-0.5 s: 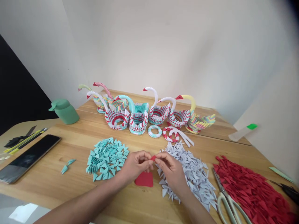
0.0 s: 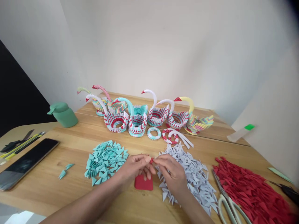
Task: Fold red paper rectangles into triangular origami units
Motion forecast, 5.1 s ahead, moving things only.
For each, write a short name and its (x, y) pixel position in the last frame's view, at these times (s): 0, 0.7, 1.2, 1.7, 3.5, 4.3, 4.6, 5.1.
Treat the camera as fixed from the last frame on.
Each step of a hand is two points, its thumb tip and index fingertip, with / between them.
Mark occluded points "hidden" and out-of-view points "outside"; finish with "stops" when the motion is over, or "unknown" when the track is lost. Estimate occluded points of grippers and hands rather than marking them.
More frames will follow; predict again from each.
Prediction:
scissors with cream handles: (227, 200) (227, 200) (227, 200) (227, 200) (222, 201) (173, 204) (172, 204) (169, 202)
left hand: (152, 158)/(154, 164) (153, 166)/(156, 165) (152, 165)/(153, 170) (153, 163)/(153, 166) (149, 159)/(153, 162) (151, 160)/(154, 164) stops
right hand: (160, 163)/(152, 161) (157, 164)/(155, 163) (157, 164)/(154, 165) (157, 163)/(155, 162) (219, 216)/(210, 191) (180, 211)/(171, 195) (179, 209)/(171, 195) (176, 206)/(169, 191)

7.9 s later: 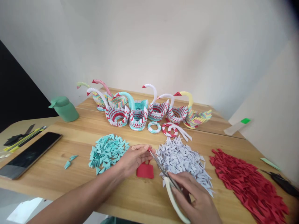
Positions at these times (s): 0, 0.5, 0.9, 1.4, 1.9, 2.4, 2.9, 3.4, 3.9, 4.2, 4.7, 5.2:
scissors with cream handles: (169, 182) (170, 183) (177, 185) (220, 184) stops
small folded red paper unit: (149, 149) (150, 149) (147, 145) (155, 155) (153, 155) (155, 152) (155, 152) (155, 152) (156, 153) (156, 155) (151, 148) hidden
left hand: (150, 146)/(152, 149) (150, 147)/(153, 149) (148, 145)/(149, 147) (155, 153)/(154, 155) (153, 151)/(152, 155) (154, 153)/(154, 154) (154, 154)/(158, 154) (155, 154)/(156, 158) (158, 155)/(155, 157) (157, 157)/(155, 159) (149, 150)/(149, 154) (138, 151)/(138, 153)
right hand: (174, 186)/(168, 175) (175, 187)/(168, 177) (186, 188)/(179, 175) (220, 186)/(219, 180) (157, 158)/(153, 155) (160, 151)/(156, 153) (158, 152)/(156, 153) (159, 153)/(156, 154) (158, 153)/(157, 156) (159, 154)/(157, 159) (161, 153)/(156, 155) (158, 199)/(158, 199)

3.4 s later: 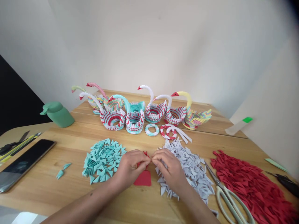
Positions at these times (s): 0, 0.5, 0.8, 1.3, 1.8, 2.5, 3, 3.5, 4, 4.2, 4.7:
small folded red paper unit: (151, 159) (152, 160) (152, 161) (147, 154) hidden hidden hidden hidden hidden hidden hidden
red paper rectangle: hidden hidden hidden hidden (140, 181) (139, 180) (148, 156) stops
left hand: (150, 161)/(152, 165) (154, 162)/(151, 164) (153, 164)/(151, 166) (145, 156)/(146, 160) (135, 156)/(134, 159) (137, 152)/(139, 152) (141, 150)/(142, 156) (145, 151)/(141, 157) (150, 162)/(150, 154) (146, 156)/(147, 154) (147, 158)/(149, 157)
right hand: (156, 160)/(152, 161) (155, 160)/(154, 163) (156, 161)/(154, 166) (157, 160)/(152, 162) (152, 216)/(152, 214) (142, 187)/(143, 187) (150, 154)/(150, 146) (158, 154)/(152, 152) (155, 157)/(155, 158) (152, 159)/(152, 155) (153, 156)/(150, 154)

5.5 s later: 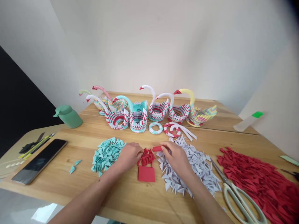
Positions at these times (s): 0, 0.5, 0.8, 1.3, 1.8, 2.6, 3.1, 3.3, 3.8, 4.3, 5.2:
scissors with cream handles: (230, 185) (230, 185) (230, 185) (230, 185) (230, 185) (232, 190) (221, 188) (182, 192) (173, 188) (169, 186) (168, 185)
red paper rectangle: (158, 149) (156, 149) (147, 144) stops
left hand: (142, 152)/(143, 156) (149, 150)/(149, 154) (152, 155)/(152, 156) (152, 151)/(150, 157) (152, 154)/(153, 151) (145, 148)/(146, 148) (146, 148)/(148, 149) stops
right hand: (164, 147)/(159, 145) (160, 149)/(155, 147) (154, 155)/(151, 149) (156, 153)/(153, 153) (154, 153)/(155, 151) (237, 196)/(231, 187) (227, 203)/(220, 185) (191, 202)/(181, 185) (180, 198)/(171, 184) (177, 195)/(167, 178) (174, 196)/(165, 178)

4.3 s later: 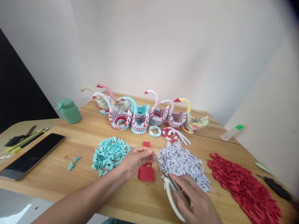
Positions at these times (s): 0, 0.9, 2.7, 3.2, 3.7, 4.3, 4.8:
scissors with cream handles: (170, 184) (169, 183) (227, 196) stops
small folded red paper unit: (153, 153) (153, 152) (145, 142) hidden hidden hidden hidden
red paper rectangle: (147, 145) (147, 145) (147, 145) (147, 145) (152, 140) (157, 150) (153, 146)
left hand: (154, 150)/(153, 153) (152, 149)/(152, 151) (144, 140)/(144, 142) (147, 145)/(146, 149) (148, 148)/(147, 150) (155, 150)/(150, 155) (150, 147)/(146, 154)
right hand: (178, 192)/(170, 176) (176, 191)/(168, 176) (243, 216)/(227, 203) (163, 151)/(160, 147) (156, 141)/(153, 136) (165, 145)/(160, 144) unknown

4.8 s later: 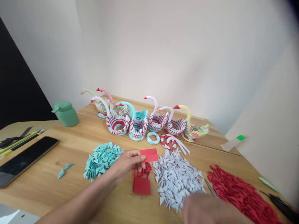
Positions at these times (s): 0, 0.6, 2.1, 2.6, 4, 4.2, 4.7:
red paper rectangle: (149, 156) (155, 162) (152, 164) (153, 164) (152, 167) (152, 165) (153, 167)
left hand: (146, 156)/(142, 163) (150, 160)/(153, 161) (152, 165)/(149, 170) (152, 164)/(149, 169) (152, 164)/(148, 171) (150, 167)/(148, 173) (151, 170)/(149, 177)

